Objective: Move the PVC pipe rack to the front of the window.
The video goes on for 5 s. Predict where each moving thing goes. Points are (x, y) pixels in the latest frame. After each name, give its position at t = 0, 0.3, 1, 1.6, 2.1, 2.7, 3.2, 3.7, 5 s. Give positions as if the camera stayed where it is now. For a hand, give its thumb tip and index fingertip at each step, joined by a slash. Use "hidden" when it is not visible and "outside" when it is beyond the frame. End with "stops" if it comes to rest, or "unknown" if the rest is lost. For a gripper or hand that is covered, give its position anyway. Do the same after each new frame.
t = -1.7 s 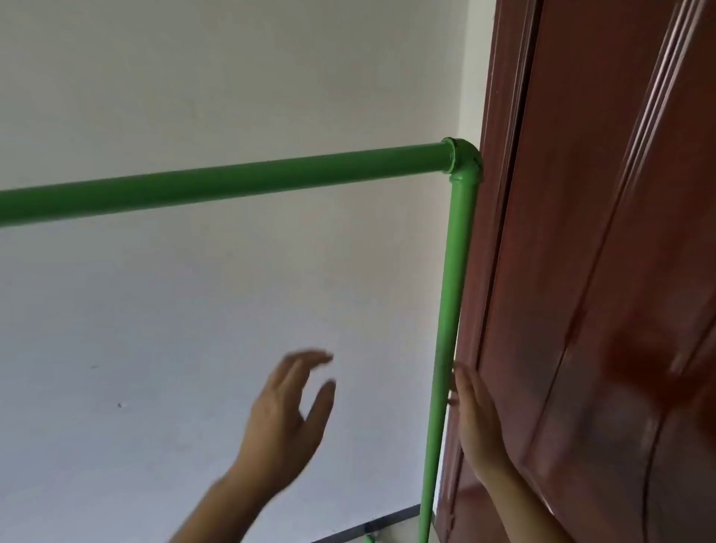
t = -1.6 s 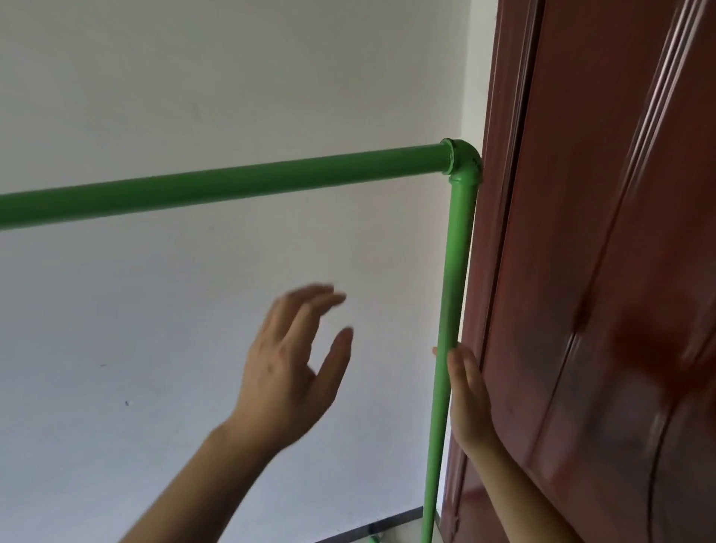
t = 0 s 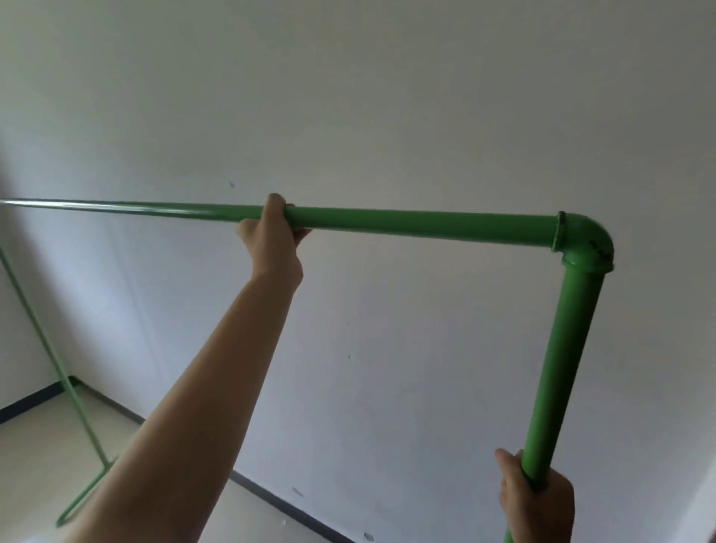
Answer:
green PVC pipe rack: (347, 219) (286, 219) (122, 218) (47, 217) outside outside outside outside outside
left hand: (284, 204)/(273, 212) (219, 207)/(209, 213) (71, 207)/(56, 216) outside outside outside outside outside outside
right hand: (621, 480)/(634, 506) (441, 448)/(450, 468) (262, 392)/(273, 404) (175, 347)/(185, 359) (112, 321)/(121, 333) (51, 302)/(65, 304) (30, 276)/(40, 283) (7, 273)/(19, 281) outside

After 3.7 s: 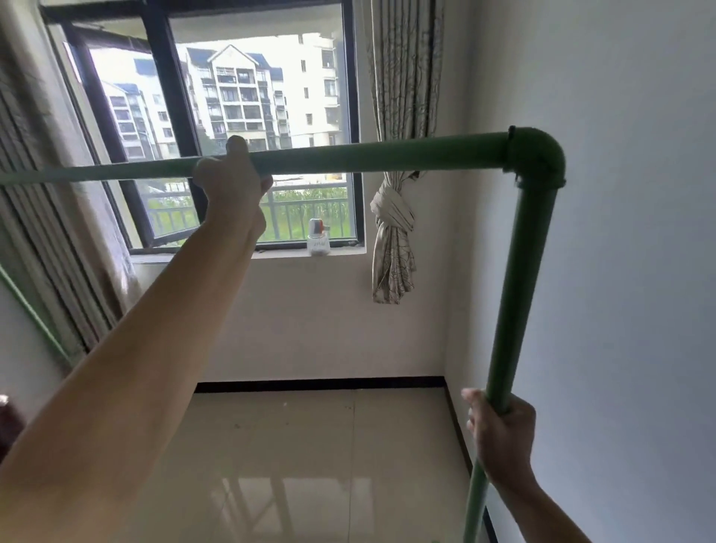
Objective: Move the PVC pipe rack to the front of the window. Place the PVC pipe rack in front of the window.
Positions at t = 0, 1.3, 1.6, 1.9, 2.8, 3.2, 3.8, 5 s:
green PVC pipe rack: (308, 160) (304, 167) (325, 163) (334, 162) (347, 159) (345, 160) (331, 160) (324, 160)
left hand: (240, 144)/(237, 155) (283, 161)/(279, 166) (303, 158)/(304, 161) (317, 158)/(316, 160) (334, 153)/(314, 163) (331, 153)/(308, 162) (366, 157)/(356, 145) (358, 168)/(348, 155)
right hand: (465, 388)/(482, 427) (375, 266)/(385, 275) (384, 250)/(394, 255) (390, 239)/(399, 245) (400, 222)/(401, 232) (400, 231)/(404, 235) (392, 230)/(396, 234) (383, 229)/(383, 229)

